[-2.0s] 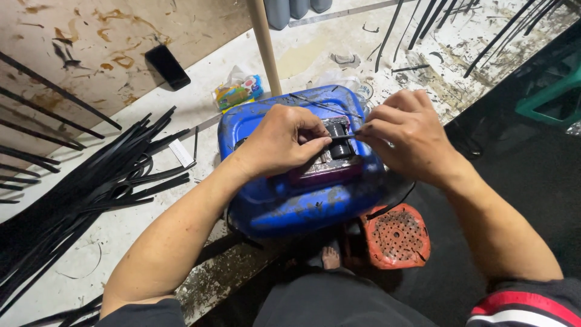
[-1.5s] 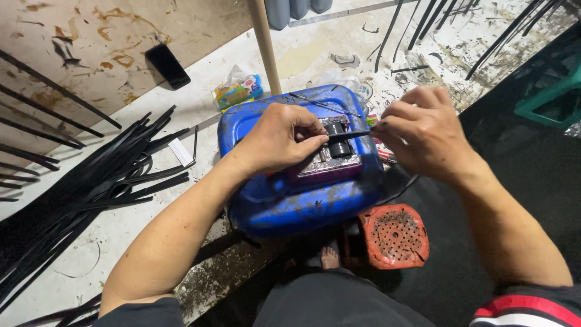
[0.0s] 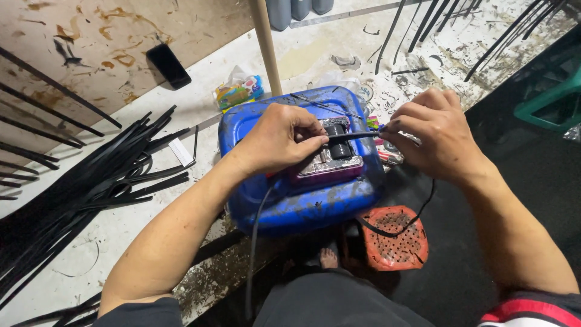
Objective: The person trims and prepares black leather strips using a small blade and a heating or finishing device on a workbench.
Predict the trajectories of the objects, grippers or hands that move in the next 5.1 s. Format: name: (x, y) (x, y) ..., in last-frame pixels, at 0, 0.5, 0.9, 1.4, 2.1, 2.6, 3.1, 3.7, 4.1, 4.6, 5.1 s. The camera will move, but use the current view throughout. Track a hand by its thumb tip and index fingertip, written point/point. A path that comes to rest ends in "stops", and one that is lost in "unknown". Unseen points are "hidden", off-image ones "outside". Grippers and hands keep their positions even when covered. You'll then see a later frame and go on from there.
black leather strip: (354, 135) (358, 134) (361, 134) (364, 132) (362, 133) (377, 131) (403, 125) (423, 125) (429, 124) (420, 139) (434, 170)
left hand: (323, 140)/(324, 140) (327, 137)/(321, 142) (327, 137)/(321, 141) (327, 138)/(321, 141) (330, 138)/(323, 143) (325, 136)/(323, 142) (328, 121)/(338, 131) (339, 121)/(352, 132) (360, 125)/(360, 128) (363, 135)/(364, 130) (365, 156)/(364, 146)
right hand: (381, 129)/(389, 133) (384, 137)/(392, 130) (381, 136)/(392, 132) (383, 133)/(397, 131) (369, 133)/(383, 132) (396, 121)/(409, 128) (424, 114)/(444, 128) (444, 120)/(467, 130) (444, 125)/(472, 139) (433, 138)/(466, 168) (452, 184)/(467, 205)

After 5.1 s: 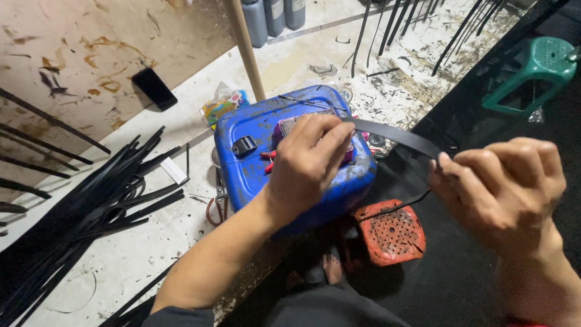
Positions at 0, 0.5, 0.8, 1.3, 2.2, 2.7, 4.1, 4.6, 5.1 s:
black leather strip: (413, 142) (375, 238) (373, 287) outside outside outside outside outside outside
left hand: (353, 136)/(351, 129) (338, 237)/(337, 251) (344, 302)/(344, 303) outside outside outside outside outside outside
right hand: (431, 153)/(447, 170) (397, 252)/(403, 252) (398, 291)/(407, 291) (362, 326)/(373, 326) outside outside outside outside outside

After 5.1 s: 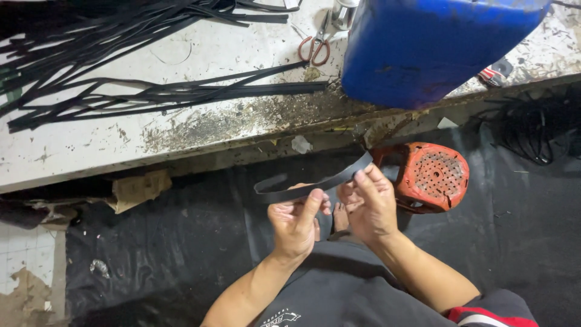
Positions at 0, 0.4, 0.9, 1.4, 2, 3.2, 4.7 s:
black leather strip: (334, 180) (339, 175) (341, 182) (358, 179) (373, 181) (372, 189) (450, 127)
left hand: (322, 191)/(321, 192) (318, 192)/(318, 194) (327, 195)/(327, 200) (324, 197)/(324, 206) (349, 196)/(348, 204) (336, 212)/(338, 213) (344, 181)/(343, 187)
right hand: (352, 174)/(352, 176) (367, 170)/(366, 173) (357, 177)/(358, 180) (386, 173)/(385, 178) (400, 178)/(400, 181) (422, 171)/(418, 171) (528, 95)/(531, 100)

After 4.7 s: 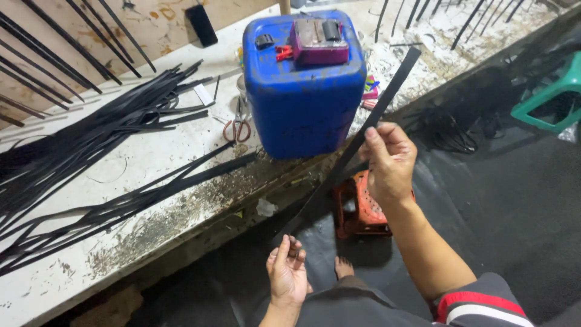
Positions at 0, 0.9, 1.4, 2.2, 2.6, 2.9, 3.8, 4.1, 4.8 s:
black leather strip: (340, 165) (321, 134) (328, 134) (353, 128) (359, 118) (358, 111) (342, 125) (358, 137) (393, 216)
lime green clothespin: hidden (368, 79) (368, 79) (368, 79) (368, 79) (364, 84) (403, 135) (381, 196) (388, 262)
left hand: (286, 238)/(286, 244) (330, 127)/(321, 131) (328, 140)/(327, 140) (350, 133)/(348, 134) (355, 121)/(354, 124) (356, 112)/(356, 118) (345, 131)/(343, 140) (354, 150)/(352, 164) (395, 219)/(389, 237)
right hand: (370, 130)/(375, 133) (318, 173)/(320, 174) (347, 150)/(343, 155) (384, 98)/(381, 104) (372, 84)/(371, 80) (369, 88)/(365, 84) (400, 127)/(408, 129) (371, 185)/(372, 185) (372, 248)/(373, 245)

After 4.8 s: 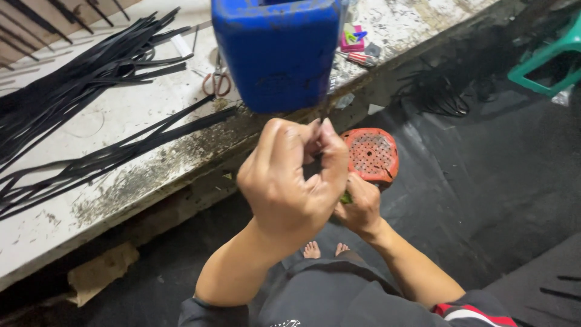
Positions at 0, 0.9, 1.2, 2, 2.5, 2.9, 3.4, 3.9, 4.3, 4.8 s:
black leather strip: (322, 121) (533, 115) outside outside outside outside hidden hidden hidden hidden
lime green clothespin: (346, 197) (574, 144) outside outside outside outside hidden hidden hidden hidden
left hand: (324, 124)/(318, 144) (556, 57)/(545, 71) outside outside outside unknown
right hand: (335, 188)/(338, 186) (544, 133)/(558, 142) outside outside outside outside unknown

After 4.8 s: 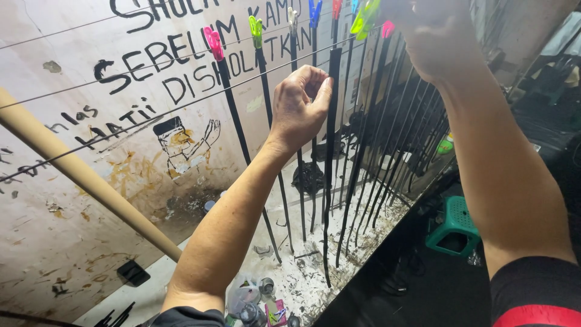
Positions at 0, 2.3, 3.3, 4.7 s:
black leather strip: (329, 168) (338, 163) (345, 159) (345, 159)
lime green clothespin: (365, 18) (359, 38) (359, 38) hidden
left hand: (329, 79)/(328, 87) (350, 75)/(349, 80) (347, 79)/(344, 74) (330, 300)/(332, 307)
right hand: (389, 1)/outside (364, 19)/(385, 33) (384, 23)/outside (341, 289)/(343, 297)

